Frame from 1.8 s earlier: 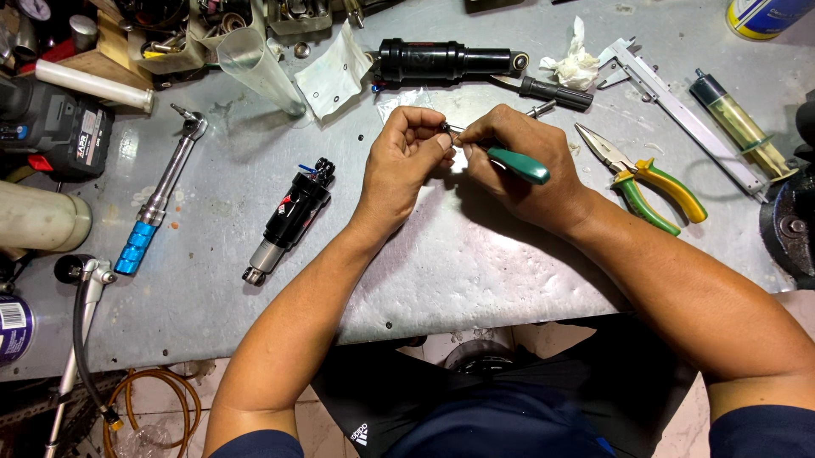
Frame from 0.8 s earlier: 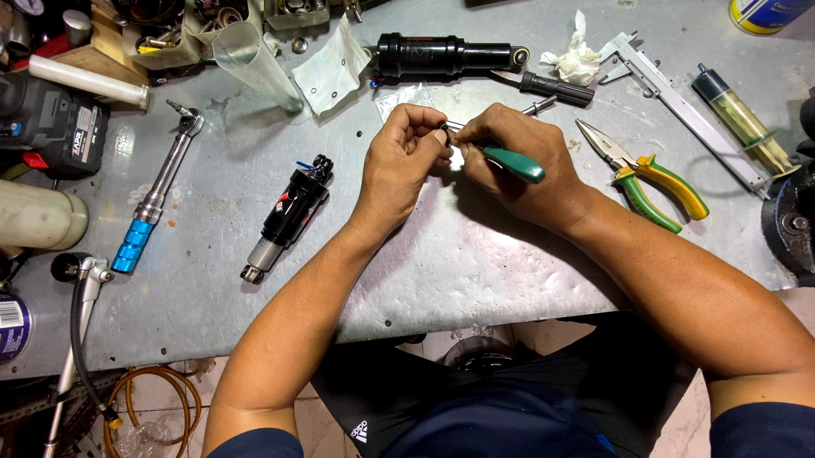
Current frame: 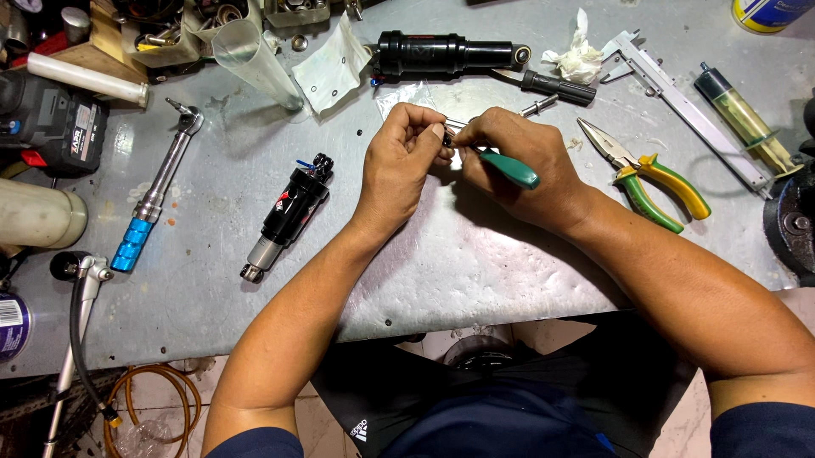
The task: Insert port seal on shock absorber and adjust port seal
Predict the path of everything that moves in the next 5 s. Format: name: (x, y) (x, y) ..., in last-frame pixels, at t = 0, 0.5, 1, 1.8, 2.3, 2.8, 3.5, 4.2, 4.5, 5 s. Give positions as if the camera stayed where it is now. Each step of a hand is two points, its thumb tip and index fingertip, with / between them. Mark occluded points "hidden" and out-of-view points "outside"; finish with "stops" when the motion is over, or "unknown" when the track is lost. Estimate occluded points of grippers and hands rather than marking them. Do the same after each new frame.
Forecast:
green-handled pick: (500, 163) (506, 153) (531, 118) (532, 108) (533, 104) (533, 103) (531, 125) (507, 137) (505, 141) (522, 136)
small black valve stem: (447, 136) (447, 134) (438, 120) (439, 120) (441, 121) (442, 123) (437, 117) (441, 120) (442, 121) (422, 105)
left hand: (436, 129)/(439, 120) (440, 133)/(442, 118) (441, 127)/(439, 115) (439, 127)/(440, 115) (441, 128)/(442, 118) (441, 128)/(442, 117) (437, 125)/(431, 107) (443, 132)/(437, 106) (444, 132)/(437, 102) (425, 115)/(418, 88)
right hand: (460, 147)/(461, 144) (466, 140)/(467, 137) (482, 118)/(481, 117) (487, 116)/(473, 111) (484, 115)/(475, 110) (482, 114)/(475, 109) (485, 116)/(477, 108) (467, 128)/(461, 124) (466, 133)/(462, 127) (482, 117)/(474, 110)

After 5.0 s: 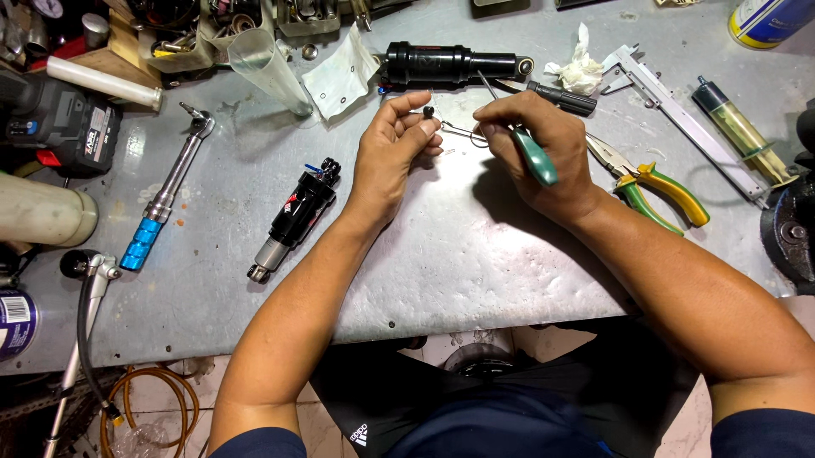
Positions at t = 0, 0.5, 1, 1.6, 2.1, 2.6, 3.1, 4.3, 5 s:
green-handled pick: (525, 142) (491, 145) (485, 107) (491, 129) (497, 127) (500, 131) (497, 131) (482, 145) (468, 184)
small black valve stem: (428, 112) (412, 98) (415, 100) (431, 108) (432, 108) (444, 116) (445, 117) (409, 95) (421, 103)
left hand: (431, 122)/(424, 96) (413, 106)/(419, 99) (418, 111)/(415, 107) (432, 118)/(428, 112) (432, 117)/(429, 112) (444, 128)/(442, 120) (446, 128)/(444, 125) (408, 102)/(416, 98) (424, 112)/(416, 107)
right hand: (486, 124)/(478, 117) (485, 126)/(467, 98) (497, 128)/(481, 88) (482, 128)/(477, 121) (484, 124)/(482, 118) (481, 126)/(477, 119) (476, 125)/(471, 121) (465, 146)/(471, 142) (455, 188)/(457, 181)

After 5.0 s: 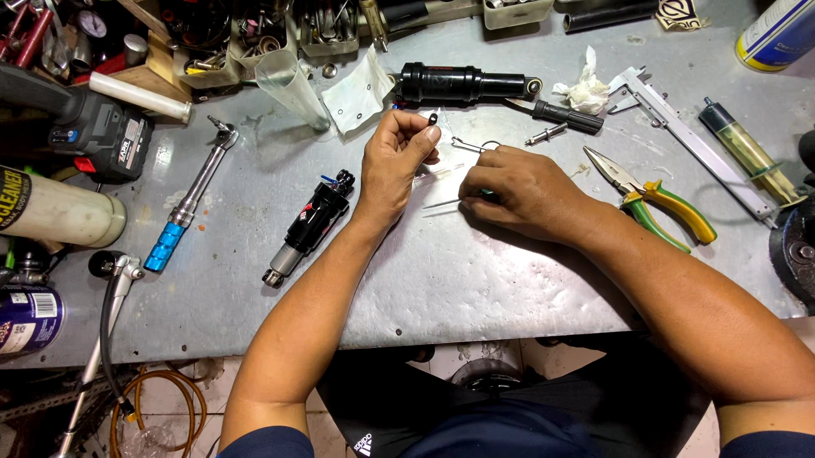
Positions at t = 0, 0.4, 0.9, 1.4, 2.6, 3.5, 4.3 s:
black shock absorber with red label and blue lever: (313, 224) (313, 224) (313, 224) (336, 197) (451, 235) (443, 249) (444, 267)
green-handled pick: (478, 197) (496, 215) stops
small black valve stem: (433, 120) (475, 149) (491, 133) (492, 132) (484, 197) (481, 223) (481, 244)
left hand: (436, 128)/(428, 123) (475, 160)/(476, 152) (381, 175)/(360, 140) (363, 206)/(328, 161) (474, 251)/(444, 189) (460, 263)/(444, 205) (470, 283)/(434, 215)
right hand: (464, 201)/(466, 195) (476, 154)/(476, 141) (492, 140)/(491, 128) (498, 134)/(495, 126) (491, 202)/(485, 186) (484, 225)/(480, 208) (489, 245)/(487, 233)

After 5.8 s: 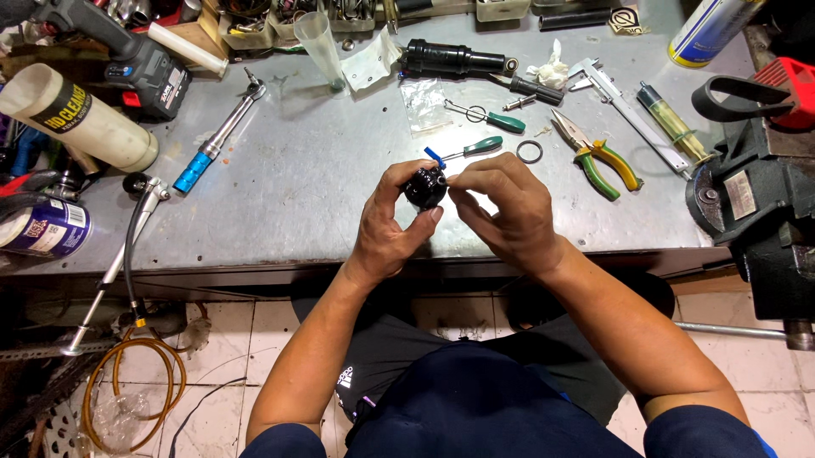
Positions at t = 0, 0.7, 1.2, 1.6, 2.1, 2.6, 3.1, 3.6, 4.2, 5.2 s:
black shock absorber with red label and blue lever: (427, 187) (363, 165) (355, 117) (392, 119) (392, 118) (385, 117) (331, 143) (334, 173) (325, 203) (357, 206)
small black valve stem: (447, 182) (418, 159) (405, 143) stops
green and yellow long-nose pliers: (591, 151) (591, 151) (591, 151) (591, 151) (591, 151) (591, 151) (591, 151) (593, 141) (610, 159) (610, 159)
left hand: (441, 209)/(426, 166) (380, 136)/(367, 120) (379, 119)/(366, 93) (406, 128)/(392, 92) (406, 126)/(390, 92) (401, 123)/(381, 86) (319, 106)/(329, 92) (323, 123)/(340, 122) (310, 153)/(333, 152) (361, 173)/(366, 155)
right hand: (456, 184)/(451, 182) (423, 161)/(425, 152) (404, 124)/(404, 115) (409, 105)/(406, 99) (408, 106)/(404, 102) (426, 97)/(418, 87) (572, 167)/(580, 144) (589, 162)/(597, 140) (517, 187)/(522, 173) (538, 101)/(539, 93)

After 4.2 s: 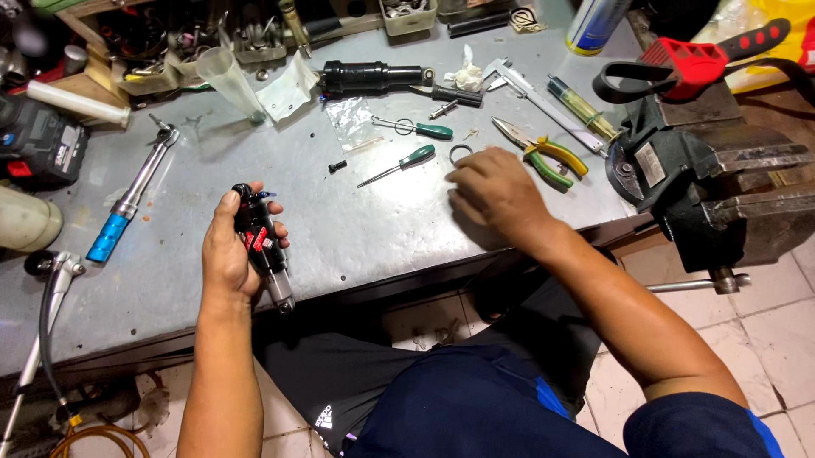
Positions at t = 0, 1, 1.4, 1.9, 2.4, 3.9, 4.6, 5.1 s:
black shock absorber with red label and blue lever: (261, 244) (296, 240) (296, 245) (294, 227) (307, 225) (283, 236) (270, 183) (238, 150)
black-handled knife: (452, 95) (452, 95) (455, 90) (415, 156) (382, 203) (351, 217) (398, 154) (447, 117)
left hand: (234, 196)/(260, 189) (294, 207)/(296, 186) (299, 210)/(302, 186) (297, 206)/(288, 169) (328, 221)/(313, 209) (329, 221)/(314, 213) (289, 182)/(271, 186) (197, 110)/(210, 104)
right hand: (454, 192)/(455, 178) (457, 106)/(457, 98) (467, 96)/(469, 81) (418, 164)/(413, 146) (377, 207)/(371, 192) (352, 221)/(349, 214) (388, 159)/(391, 144) (436, 122)/(438, 104)

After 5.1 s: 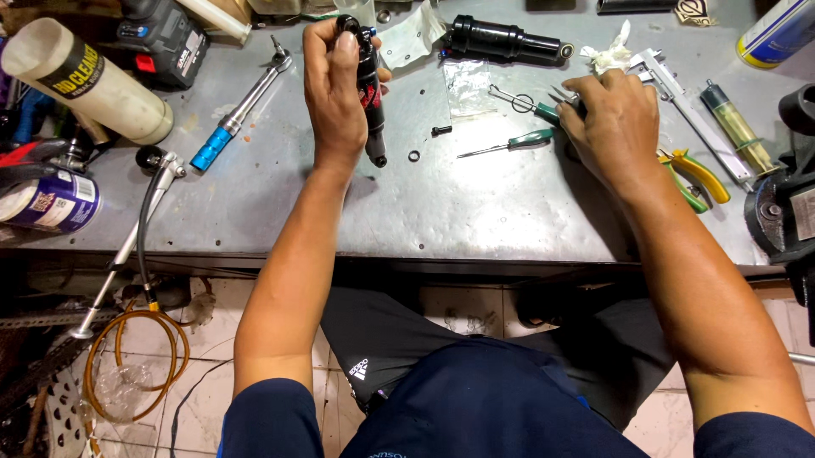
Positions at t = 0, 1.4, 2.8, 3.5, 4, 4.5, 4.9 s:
black shock absorber with red label and blue lever: (368, 92) (402, 96) (420, 72) stops
small black valve stem: (441, 130) (465, 61) (445, 62) (445, 64) (443, 62) (440, 61) (437, 67)
left hand: (345, 40)/(353, 36) (391, 40)/(420, 45) (444, 82)/(430, 55) (444, 85)/(430, 53) (439, 88)/(429, 51) stops
right hand: (560, 107)/(568, 87) (474, 77)/(469, 67) (455, 72)/(454, 61) (452, 77)/(450, 64) (452, 73)/(447, 60) (452, 74)/(444, 63) (447, 83)/(439, 70)

